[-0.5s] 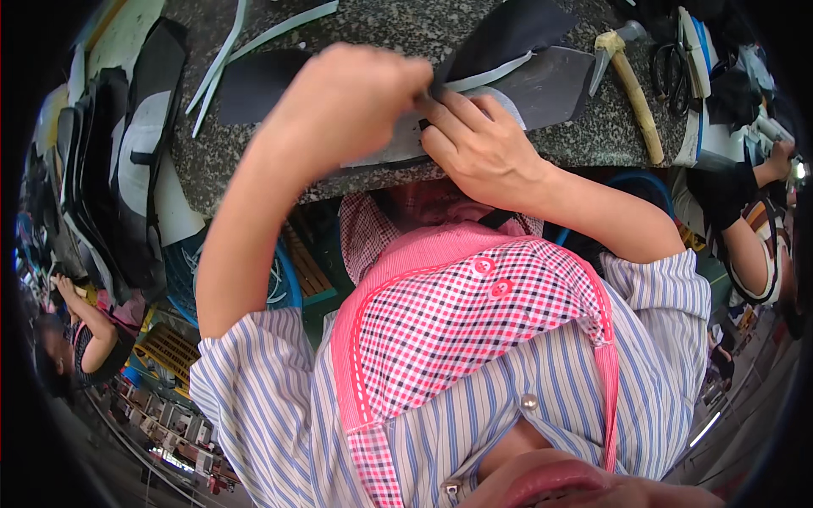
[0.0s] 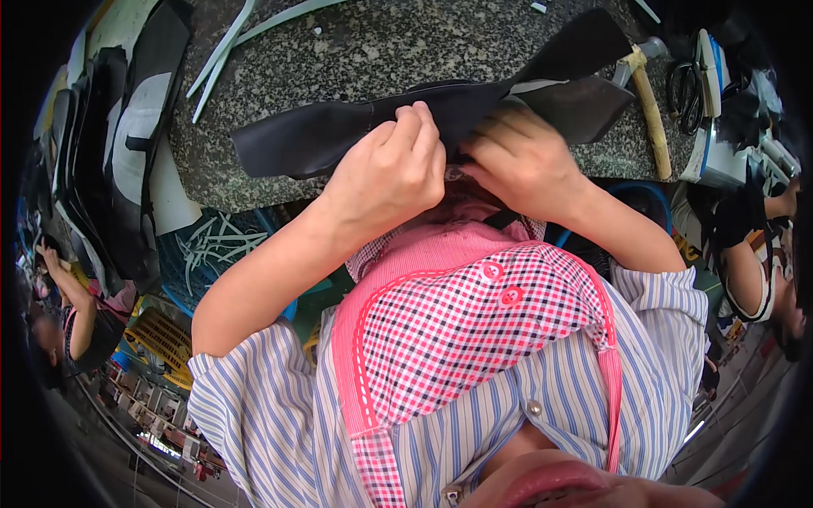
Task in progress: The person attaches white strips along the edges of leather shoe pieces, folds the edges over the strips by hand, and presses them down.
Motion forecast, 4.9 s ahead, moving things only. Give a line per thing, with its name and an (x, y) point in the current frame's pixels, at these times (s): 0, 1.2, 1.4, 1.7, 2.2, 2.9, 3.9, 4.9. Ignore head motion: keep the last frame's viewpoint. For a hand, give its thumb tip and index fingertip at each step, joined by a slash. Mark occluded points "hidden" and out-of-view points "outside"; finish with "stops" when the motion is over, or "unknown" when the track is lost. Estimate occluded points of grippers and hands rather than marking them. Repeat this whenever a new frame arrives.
black leather shoe piece: (438, 112) (443, 114) (451, 116) (443, 118) (435, 114) (430, 116) (430, 107) (458, 101)
left hand: (418, 157)/(420, 127) (484, 137)/(489, 126) (504, 123)/(503, 115) (506, 95)/(507, 84) (511, 123)/(517, 116) (522, 128)/(530, 118) (491, 134)/(516, 104) (344, 199)/(347, 45)
right hand: (478, 166)/(475, 137) (524, 135)/(524, 121) (549, 126)/(553, 98) (543, 115)/(547, 83) (559, 128)/(562, 82) (563, 72)/(573, 68) (530, 102)/(531, 75) (427, 151)/(413, 120)

